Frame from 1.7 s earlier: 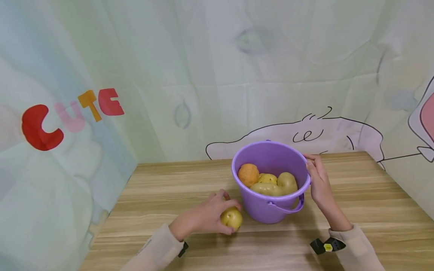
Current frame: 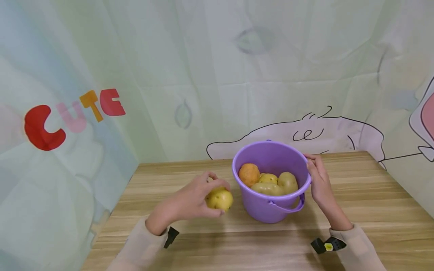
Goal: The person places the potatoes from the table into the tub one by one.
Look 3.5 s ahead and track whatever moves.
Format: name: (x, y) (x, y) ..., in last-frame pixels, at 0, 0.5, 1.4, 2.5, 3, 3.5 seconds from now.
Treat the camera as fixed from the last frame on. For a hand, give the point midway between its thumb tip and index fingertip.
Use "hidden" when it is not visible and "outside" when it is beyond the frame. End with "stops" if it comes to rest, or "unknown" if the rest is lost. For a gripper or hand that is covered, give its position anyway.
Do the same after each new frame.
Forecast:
yellow potato: (219, 199) (222, 192) (235, 178) (258, 175) (263, 175) (271, 170)
left hand: (218, 201) (220, 193) (234, 178) (256, 175) (262, 176) (258, 173)

